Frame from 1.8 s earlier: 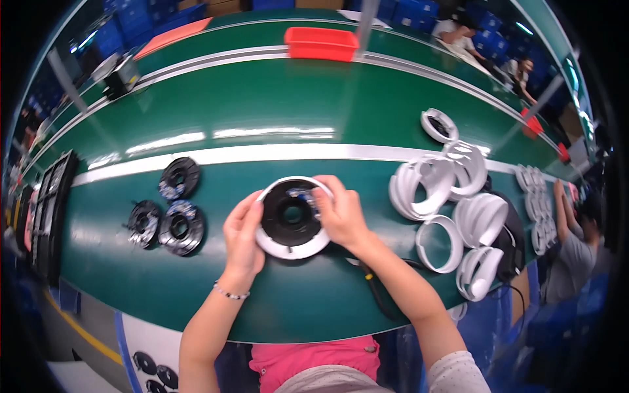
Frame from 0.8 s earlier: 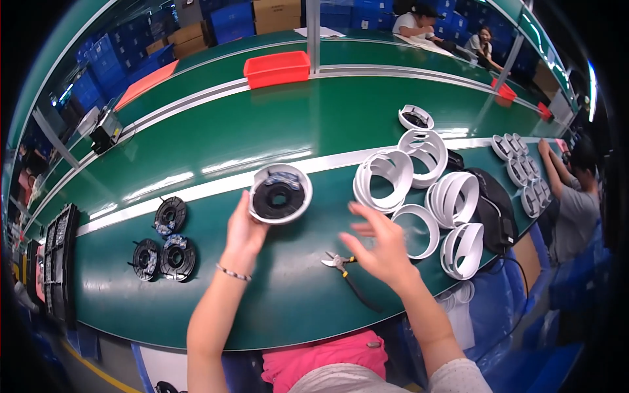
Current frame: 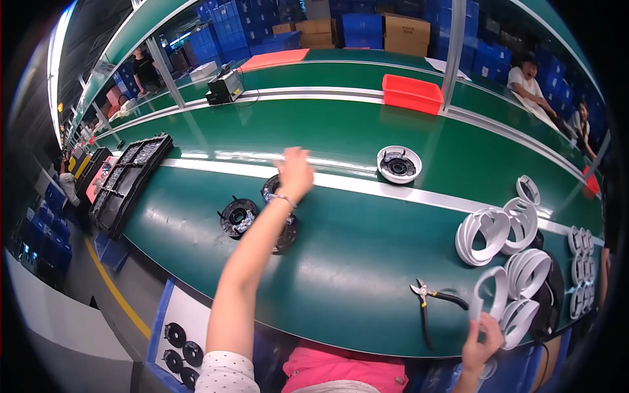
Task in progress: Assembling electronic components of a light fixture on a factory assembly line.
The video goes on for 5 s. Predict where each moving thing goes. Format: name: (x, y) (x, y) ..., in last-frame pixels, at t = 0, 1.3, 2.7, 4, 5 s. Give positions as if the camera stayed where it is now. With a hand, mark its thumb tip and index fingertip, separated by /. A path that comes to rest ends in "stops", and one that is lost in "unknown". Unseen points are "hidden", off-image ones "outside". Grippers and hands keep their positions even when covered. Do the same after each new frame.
black disc with circuit board: (272, 189) (343, 205) (346, 228) (357, 225) (395, 168)
white plastic ring: (489, 295) (390, 209) (350, 228) (357, 225) (395, 168)
left hand: (310, 168)/(306, 154) (328, 218)/(324, 212) (323, 214)/(353, 214) (321, 205)/(349, 204) (307, 151)/(312, 145)
right hand: (473, 320)/(478, 319) (378, 226)/(413, 182) (339, 257)/(368, 207) (334, 255)/(378, 207) (469, 241)/(470, 239)

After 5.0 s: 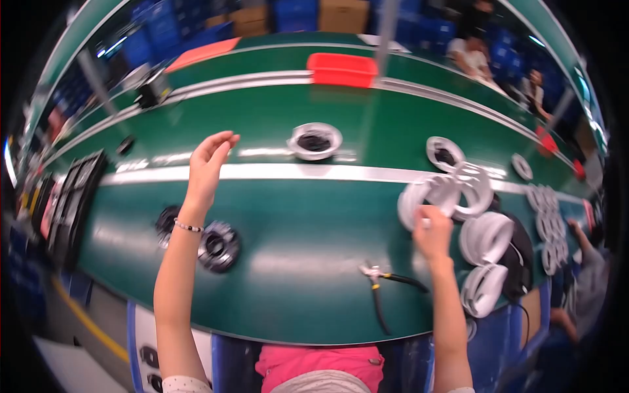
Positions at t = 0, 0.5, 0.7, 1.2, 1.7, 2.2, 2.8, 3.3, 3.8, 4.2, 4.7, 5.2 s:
black disc with circuit board: (218, 246) (217, 247) (245, 247) (252, 238) (260, 205) (282, 211) (252, 221) (258, 221) (263, 219) (252, 220) (242, 225) (232, 220)
white plastic ring: (421, 203) (348, 203) (314, 238) (345, 232) (306, 210) (283, 212) (261, 221) (263, 221) (264, 220) (253, 221) (242, 225) (232, 220)
left hand: (225, 143)/(231, 135) (215, 252)/(210, 229) (243, 249)/(254, 227) (243, 233)/(229, 210) (254, 219)/(244, 204) (233, 212)/(277, 205) (228, 204)/(275, 200) (245, 204)/(279, 203) (241, 208)/(273, 202) (221, 208)/(269, 200) (231, 204)/(280, 203) (232, 213)/(269, 206)
right hand: (419, 214)/(419, 212) (371, 249)/(364, 240) (354, 259)/(342, 251) (336, 260)/(334, 209) (302, 213)/(323, 189) (268, 242)/(305, 184) (263, 261)/(295, 188) (267, 265)/(285, 195) (270, 263)/(287, 187) (257, 267)/(279, 194) (265, 271)/(275, 191) (252, 264)/(278, 193)

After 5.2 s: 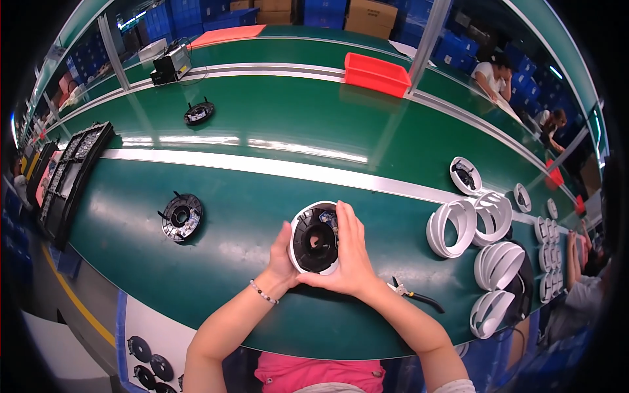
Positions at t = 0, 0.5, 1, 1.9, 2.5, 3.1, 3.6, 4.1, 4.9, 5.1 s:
black disc with circuit board: (316, 239) (383, 255) (363, 271) (333, 138) (437, 164) stops
white plastic ring: (316, 239) (363, 248) (362, 268) (333, 138) (437, 164) stops
black disc with circuit board: (199, 113) (199, 113) (199, 113) (199, 113) (232, 116) (248, 118) (285, 141) (296, 200) (296, 238) (303, 236)
white plastic ring: hidden hidden hidden (453, 225) (452, 232) (367, 242) (347, 251) (343, 241) (311, 219) (303, 228)
left hand: (289, 220)/(327, 215) (276, 200)/(312, 201) (289, 217)/(326, 224) (308, 129)/(317, 133) (260, 98)/(249, 92) (251, 127)/(233, 104) (271, 134)/(268, 135) (286, 209)/(266, 191) (269, 208)/(305, 206) (274, 209)/(310, 208)
right hand: (303, 275)/(343, 205) (312, 271)/(314, 242) (330, 273)/(326, 252) (435, 243)/(450, 223) (455, 244)/(458, 242) (365, 281)/(370, 270) (339, 290)/(339, 283) (339, 280)/(356, 205) (292, 256)/(349, 196) (287, 266)/(337, 203)

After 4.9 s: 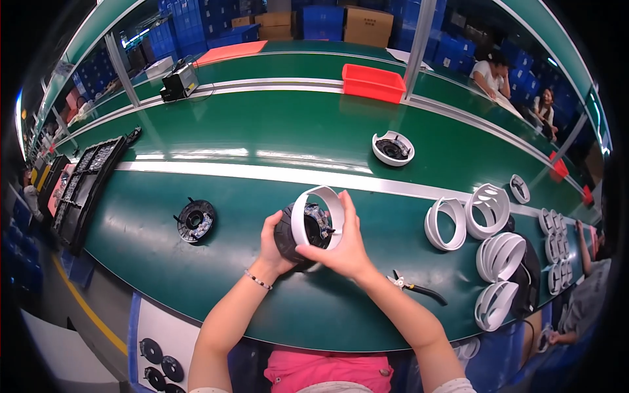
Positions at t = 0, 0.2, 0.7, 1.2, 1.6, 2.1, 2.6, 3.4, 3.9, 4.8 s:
black disc with circuit board: (303, 232) (310, 230) (309, 237) (306, 240) (335, 181) (333, 145) (393, 160) stops
white plastic ring: (317, 220) (311, 229) (310, 237) (307, 241) (332, 181) (334, 145) (393, 160) stops
black disc with circuit board: hidden hidden hidden hidden hidden (204, 384) (204, 384) (199, 324) (292, 247) (324, 238)
white plastic ring: hidden hidden hidden hidden (453, 222) (446, 221) (456, 201) (346, 262) (348, 253) (338, 237)
left hand: (278, 209)/(311, 207) (282, 210)/(315, 209) (275, 208)/(324, 209) (294, 228)/(321, 226) (298, 172)/(317, 172) (323, 135)/(310, 140) (175, 365)/(172, 363) (198, 314)/(189, 296) (295, 228)/(294, 218) (292, 210)/(334, 215)
right hand: (300, 250)/(349, 195) (295, 260)/(339, 203) (291, 269)/(334, 200) (292, 273)/(329, 205) (338, 249)/(362, 206) (443, 223)/(444, 219) (457, 210)/(458, 211) (345, 286)/(347, 260) (346, 279)/(359, 214) (324, 270)/(367, 209)

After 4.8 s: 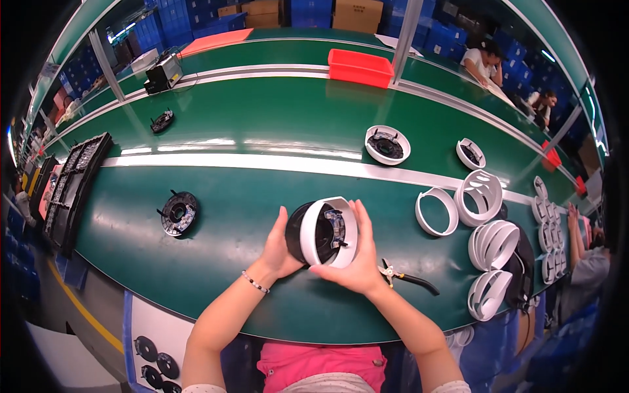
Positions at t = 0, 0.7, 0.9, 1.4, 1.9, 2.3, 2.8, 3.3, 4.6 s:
black disc with circuit board: (314, 234) (312, 239) (311, 241) (308, 244) (322, 221) (319, 132) (406, 141) stops
white plastic ring: (329, 234) (316, 240) (312, 240) (307, 243) (322, 221) (318, 132) (406, 141) stops
black disc with circuit board: (162, 121) (162, 121) (162, 121) (162, 121) (162, 121) (162, 121) (199, 118) (271, 181) (315, 229)
white plastic ring: (436, 211) (436, 211) (436, 211) (436, 211) (436, 211) (436, 213) (429, 206) (385, 215) (320, 223)
left hand: (279, 203)/(326, 208) (287, 217)/(323, 215) (285, 216)/(324, 214) (274, 211)/(326, 218) (294, 203)/(328, 198) (304, 124)/(315, 127) (200, 132)/(200, 129) (264, 208)/(271, 197) (287, 198)/(326, 201)
right hand: (314, 268)/(361, 202) (304, 279)/(347, 205) (305, 280)/(345, 203) unknown

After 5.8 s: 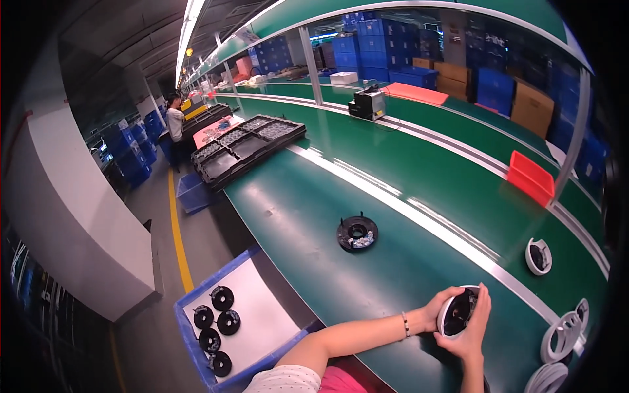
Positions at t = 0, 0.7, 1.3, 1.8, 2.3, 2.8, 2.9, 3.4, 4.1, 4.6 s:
black disc with circuit board: (459, 312) (484, 265) (494, 227) stops
white plastic ring: (459, 312) (482, 265) (494, 227) stops
black disc with circuit board: (357, 233) (357, 233) (357, 233) (357, 233) (380, 239) (422, 260) (418, 260) (416, 255) (412, 248) (412, 242)
white plastic ring: hidden hidden hidden hidden (440, 319) (425, 303) (425, 301) (435, 299) (430, 287) (425, 248)
left hand: (462, 289)/(478, 295) (457, 240)/(470, 246) (454, 198)/(452, 191) (331, 214)/(328, 201) (376, 228)/(375, 218) (419, 252)/(420, 243) (416, 252)/(417, 244) unknown
right hand: (439, 334)/(483, 286) (465, 340)/(504, 315) unknown

